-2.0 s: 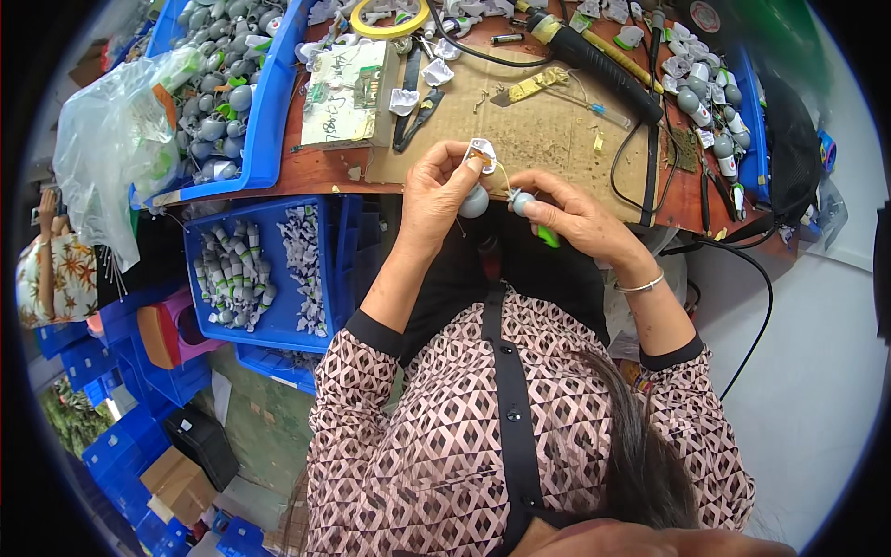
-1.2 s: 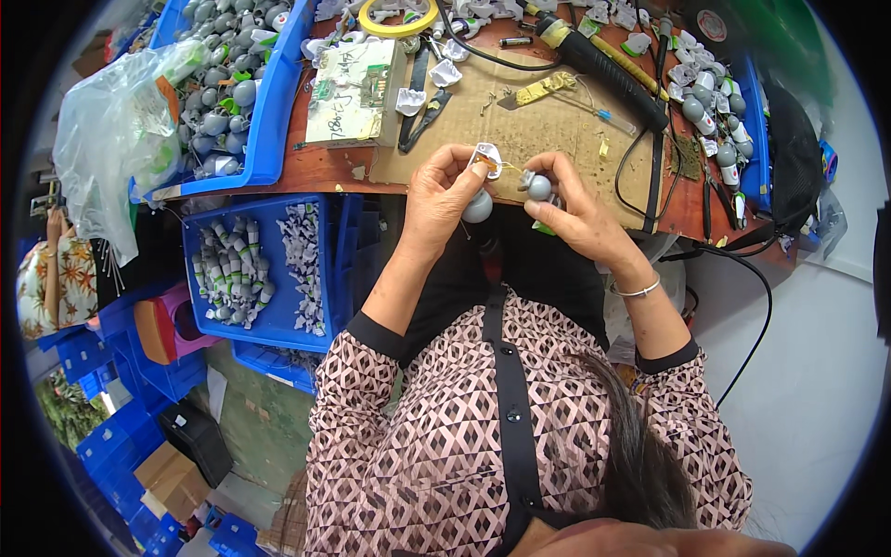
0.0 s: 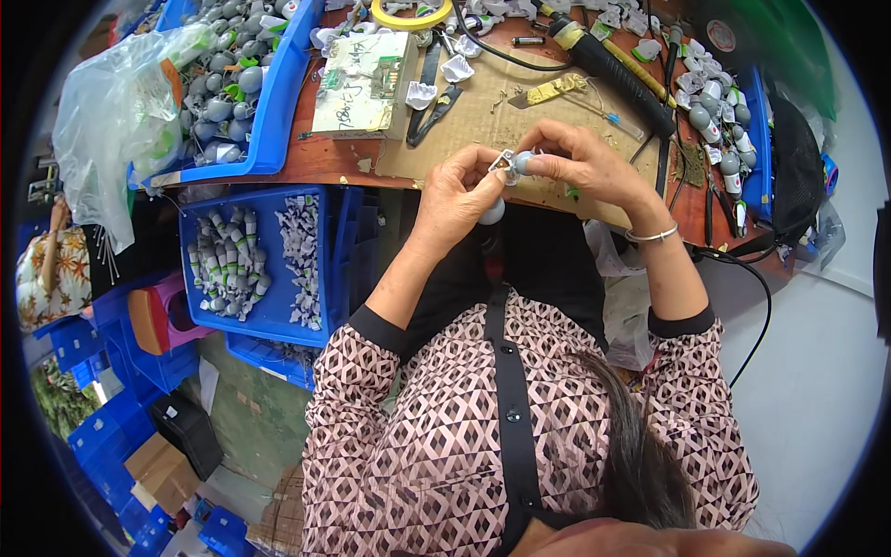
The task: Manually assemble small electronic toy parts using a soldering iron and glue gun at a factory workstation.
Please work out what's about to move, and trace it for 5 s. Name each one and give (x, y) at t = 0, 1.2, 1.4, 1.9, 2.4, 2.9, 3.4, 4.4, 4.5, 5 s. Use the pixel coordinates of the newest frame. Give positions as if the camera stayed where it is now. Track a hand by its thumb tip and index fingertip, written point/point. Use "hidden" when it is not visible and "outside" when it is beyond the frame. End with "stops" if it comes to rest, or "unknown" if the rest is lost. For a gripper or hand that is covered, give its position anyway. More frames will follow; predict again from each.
grey and white strung toy figure: (505, 170) (502, 172) (493, 187) (486, 176) (464, 156) (467, 156) (469, 154) stops
black corded electric screwdriver: (610, 70) (610, 70) (610, 70) (610, 70) (610, 60) outside outside (611, 10) (611, 10) (608, 32)
left hand: (503, 173)/(507, 168) (497, 164)/(503, 166) (502, 147)/(509, 172) (493, 143)/(514, 157) (445, 121)/(469, 125) (442, 122)/(466, 123) (443, 124)/(468, 125) (443, 122)/(467, 121) (444, 121)/(469, 121) (453, 118)/(478, 121)
right hand: (526, 163)/(525, 159) (520, 156)/(528, 156) (507, 164)/(522, 150) (498, 153)/(495, 114) (582, 62)/(599, 26) outside outside (612, 2)/outside (613, 14)/outside (612, 57)/outside

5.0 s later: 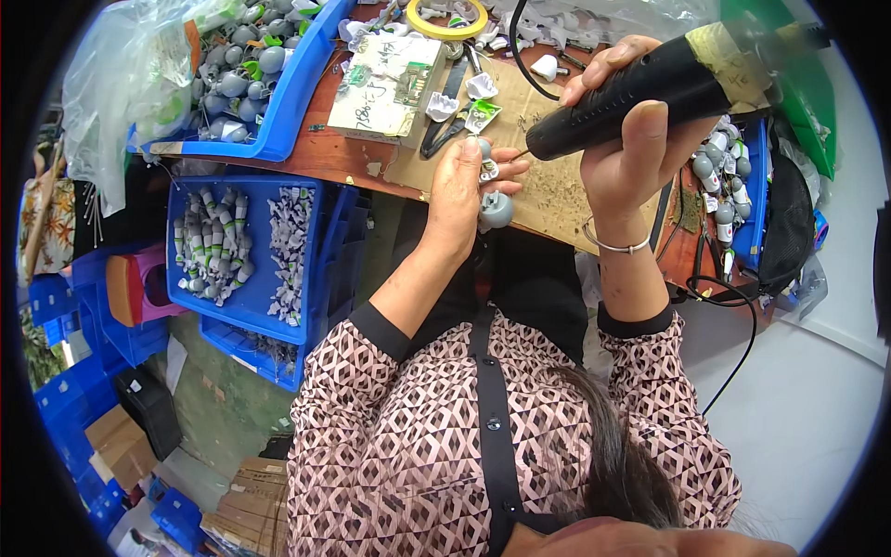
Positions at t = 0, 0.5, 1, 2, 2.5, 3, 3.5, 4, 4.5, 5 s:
black corded electric screwdriver: (654, 88) (662, 120) (660, 117) (670, 113) (660, 96) (625, 72) (524, 59) (652, 156) (657, 139) (634, 137)
right hand: (658, 115)/(672, 46) (643, 161)/(634, 61) (653, 162)/(637, 64) (730, 149)/(688, 60) (724, 127)/(662, 48) (688, 56)/(650, 7) outside (621, 236)/(592, 97) (653, 203)/(603, 78) (636, 197)/(595, 78)

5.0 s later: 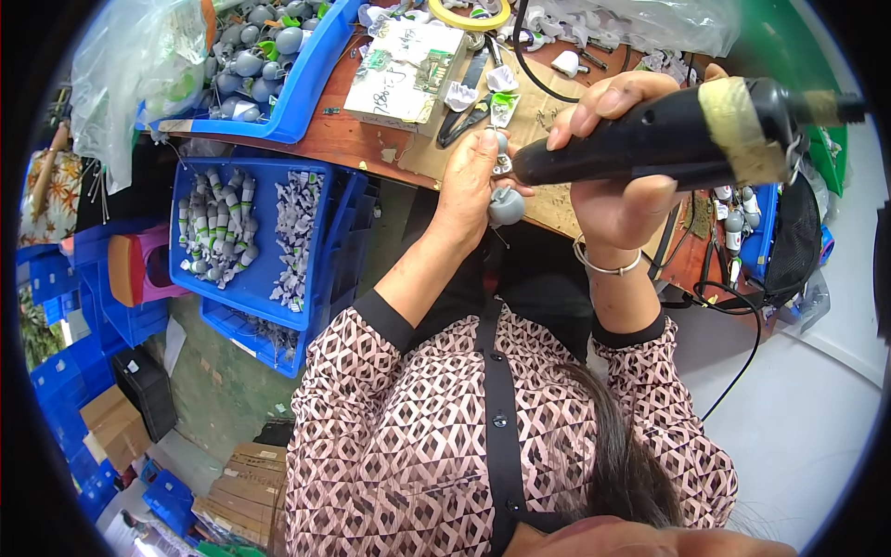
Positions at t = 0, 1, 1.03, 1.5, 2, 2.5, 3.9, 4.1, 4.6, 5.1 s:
grey and white strung toy figure: (501, 166) (504, 164) (504, 165) (504, 165) (504, 166) (501, 167) (492, 169) (487, 155) (493, 125) (496, 134)
black corded electric screwdriver: (661, 139) (672, 153) (672, 154) (665, 168) (680, 152) (674, 138) (645, 31) (626, 70) (629, 87) (629, 87)
left hand: (486, 127)/(508, 137) (485, 126)/(508, 137) (486, 126)/(508, 137) (486, 127)/(509, 138) (489, 130)/(509, 141) (487, 131)/(509, 138) (479, 131)/(502, 137) (472, 121)/(504, 118) (460, 96)/(492, 86) (467, 102)/(496, 93)
right hand: (664, 199)/(623, 77) (661, 214)/(625, 88) (662, 214)/(624, 88) (640, 247)/(619, 108) (690, 225)/(637, 82) (676, 199)/(633, 74) (651, 2)/outside (594, 56)/(610, 29) (512, 167)/(542, 123) (516, 167)/(510, 171)

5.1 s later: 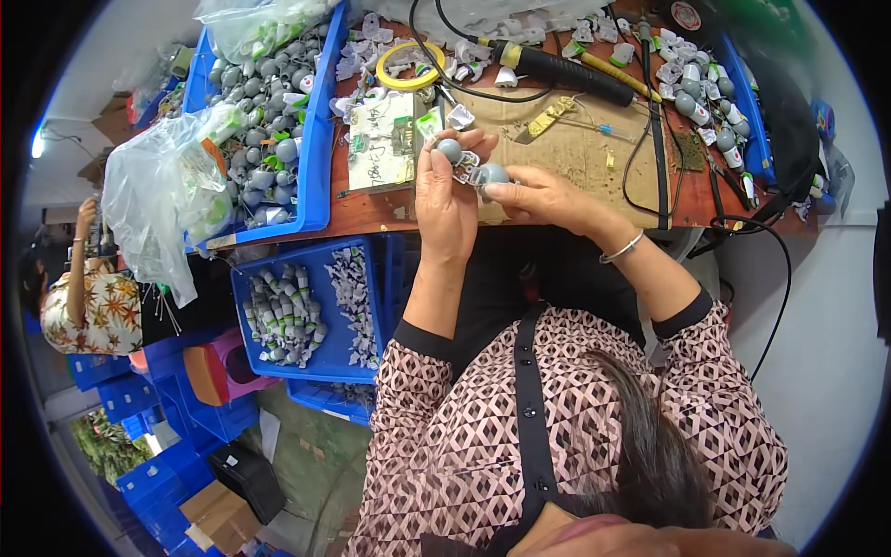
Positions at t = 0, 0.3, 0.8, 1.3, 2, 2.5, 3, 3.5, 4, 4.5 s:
grey and white strung toy figure: (466, 166) (474, 171) (474, 171) (476, 175) (487, 173) (501, 182) (447, 186) (436, 201) (473, 184) (517, 182)
small white plastic shell: (429, 124) (429, 124) (429, 124) (429, 124) (429, 124) (429, 124) (429, 124) (500, 138) (565, 156) (591, 151)
left hand: (430, 152)/(452, 133) (442, 154)/(465, 138) (451, 155)/(471, 141) (449, 157)/(469, 142) (499, 190)/(475, 137) (524, 209)/(497, 147) (472, 207)/(447, 164) (442, 224)/(434, 183) (467, 205)/(467, 174) (508, 187)/(505, 169)
right hand: (492, 185)/(495, 189) (500, 164)/(507, 215) (499, 165)/(502, 208) (495, 178)/(485, 189) (504, 188)/(489, 171) (516, 193)/(489, 183) (491, 156)/(498, 141) (451, 140)/(435, 126) (573, 161)/(560, 145) (586, 128)/(588, 118)

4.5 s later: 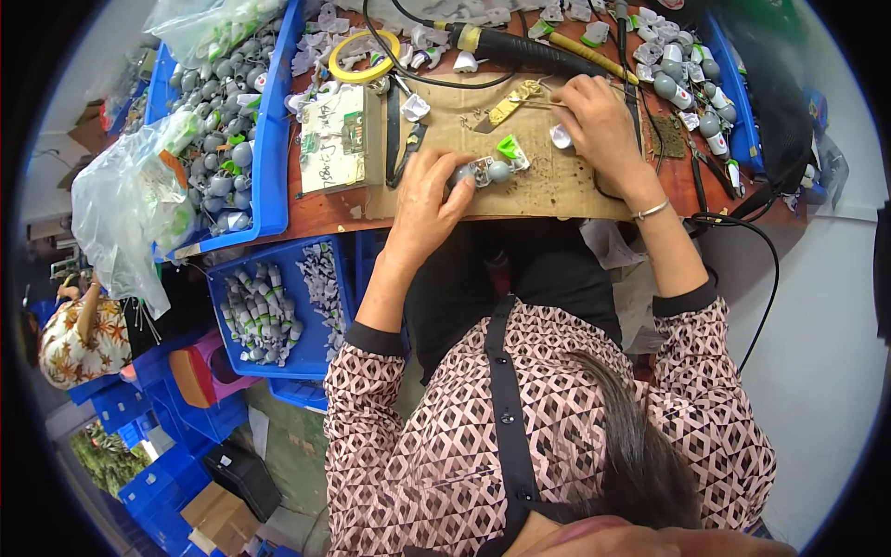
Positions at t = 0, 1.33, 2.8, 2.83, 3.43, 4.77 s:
thin screwdriver with clear and blue handle: (564, 107) (507, 185) (501, 195) (501, 195) (588, 107) hidden
right hand: (557, 112)/(559, 101) (527, 198)/(520, 186) (514, 237)/(504, 200) (512, 238)/(502, 201) (601, 124)/(595, 104) (582, 160)/(573, 142)

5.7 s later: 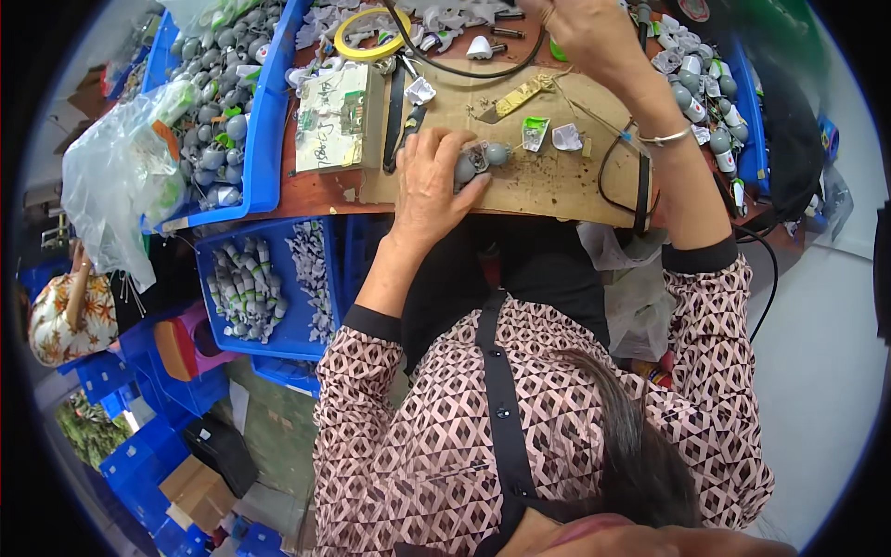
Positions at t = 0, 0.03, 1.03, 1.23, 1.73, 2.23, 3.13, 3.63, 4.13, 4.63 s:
grey and white strung toy figure: (477, 159) (470, 161) (474, 156) (474, 156) (471, 157) (474, 154) (471, 138) (464, 140) (466, 132) (474, 114)
black corded electric screwdriver: hidden hidden (521, 49) (522, 48) (518, 54) (528, 55) (543, 44) (553, 48) stops
left hand: (478, 172)/(470, 140) (476, 172)/(469, 143) (478, 166)/(469, 141) (477, 165)/(467, 141) (481, 167)/(468, 142) (480, 164)/(470, 141) (464, 156)/(450, 123) (459, 151)/(445, 125) (441, 146)/(428, 120) (447, 114)/(439, 84)
right hand: (516, 19)/outside (507, 5)/outside (462, 70)/(513, 6) (458, 81)/(499, 13) (445, 128)/(458, 65) (470, 120)/(469, 58) (514, 50)/(511, 15) (474, 153)/(468, 120) (482, 130)/(491, 105) (503, 103)/(502, 75)

